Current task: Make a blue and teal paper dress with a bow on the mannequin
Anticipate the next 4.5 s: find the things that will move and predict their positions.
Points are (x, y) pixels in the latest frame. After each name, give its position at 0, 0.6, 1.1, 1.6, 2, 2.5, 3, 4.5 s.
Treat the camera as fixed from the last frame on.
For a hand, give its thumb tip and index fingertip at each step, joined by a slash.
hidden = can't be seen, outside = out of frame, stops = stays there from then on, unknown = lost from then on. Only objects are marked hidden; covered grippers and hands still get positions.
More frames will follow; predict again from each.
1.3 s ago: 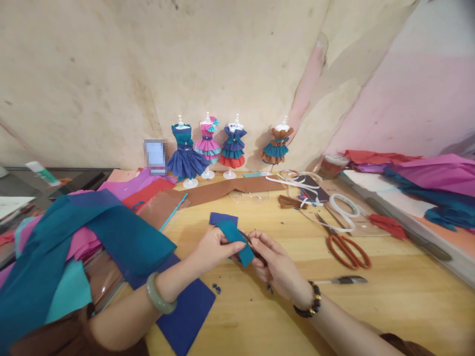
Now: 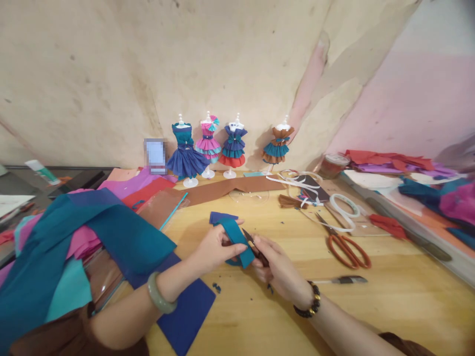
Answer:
left hand: (250, 249)/(244, 223) (243, 233)/(238, 220) (244, 239)/(236, 216) (244, 245)/(240, 216) (245, 243)/(239, 215) (246, 244)/(239, 215) (246, 245)/(239, 216) (245, 237)/(239, 217)
right hand: (251, 238)/(252, 251) (241, 246)/(244, 253) (251, 234)/(253, 251) (250, 236)/(244, 241) stops

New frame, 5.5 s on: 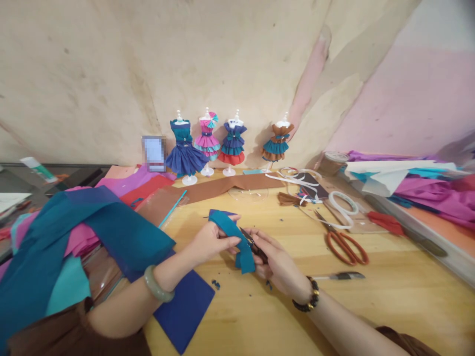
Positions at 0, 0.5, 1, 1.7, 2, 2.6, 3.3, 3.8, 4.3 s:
teal paper strip: (237, 234) (237, 234) (237, 235) (239, 238) (239, 238) (240, 240) stops
left hand: (244, 240)/(241, 217) (245, 241)/(241, 217) (246, 241)/(241, 216) (247, 245)/(243, 218) (247, 245)/(242, 216) (240, 232)/(238, 230) (243, 237)/(244, 237) (244, 238)/(243, 237) (241, 234)/(240, 234)

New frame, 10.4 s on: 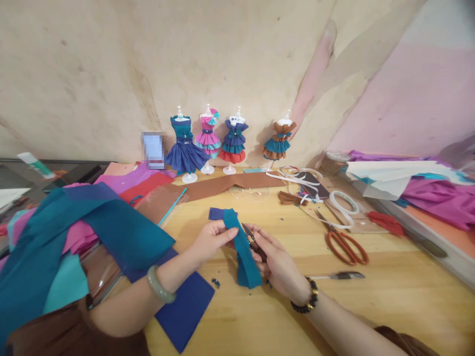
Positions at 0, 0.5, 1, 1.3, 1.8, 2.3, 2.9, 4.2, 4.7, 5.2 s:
teal paper strip: (243, 247) (244, 248) (245, 250) (246, 251) (243, 247) (243, 247) (244, 248) (247, 255) stops
left hand: (241, 231)/(244, 232) (242, 231)/(243, 234) (244, 236)/(246, 240) (245, 237)/(245, 242) (236, 222)/(237, 223) (240, 230)/(238, 221) (242, 233)/(240, 228) (246, 239)/(244, 239) stops

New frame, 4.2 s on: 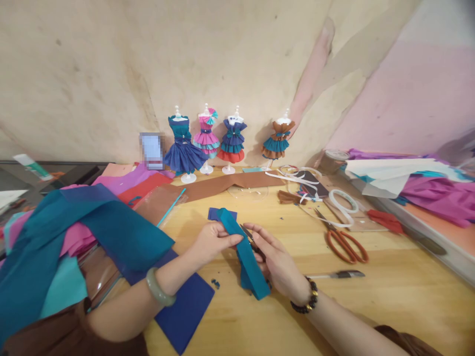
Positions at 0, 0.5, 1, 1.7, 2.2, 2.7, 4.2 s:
left hand: (246, 239)/(244, 239) (246, 241)/(245, 240) (247, 241)/(246, 240) (245, 239)/(243, 228) (240, 228)/(238, 232) (244, 236)/(241, 235) (247, 240)/(245, 239)

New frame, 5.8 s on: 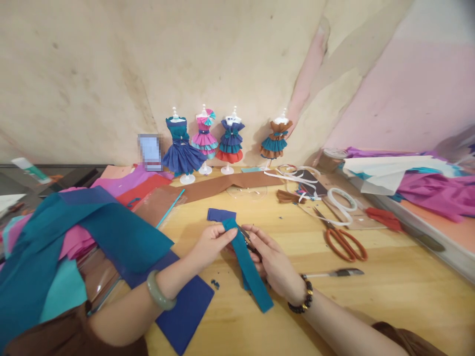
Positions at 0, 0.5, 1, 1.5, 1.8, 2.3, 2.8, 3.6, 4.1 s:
teal paper strip: (247, 265) (248, 266) (249, 266) (249, 266) (249, 266) (247, 268) (247, 269) (235, 236) (224, 226)
small dark thread snips: (250, 243) (251, 243) (251, 243) (251, 243) (251, 242) (250, 243) (250, 243) (273, 216) (281, 216)
left hand: (241, 230)/(241, 242) (242, 232)/(243, 244) (243, 235)/(244, 246) (243, 238)/(245, 249) (244, 239)/(246, 251) (247, 241)/(248, 256) (248, 243)/(248, 257) (222, 205)/(222, 214) (199, 191)/(199, 197)
right hand: (248, 231)/(242, 230) (249, 230)/(242, 229) (249, 230)/(242, 229) (250, 230)/(242, 229) (250, 229)/(242, 228) (250, 230)/(242, 228) (250, 230)/(243, 228) (267, 221)/(264, 210) (241, 256)/(237, 237)

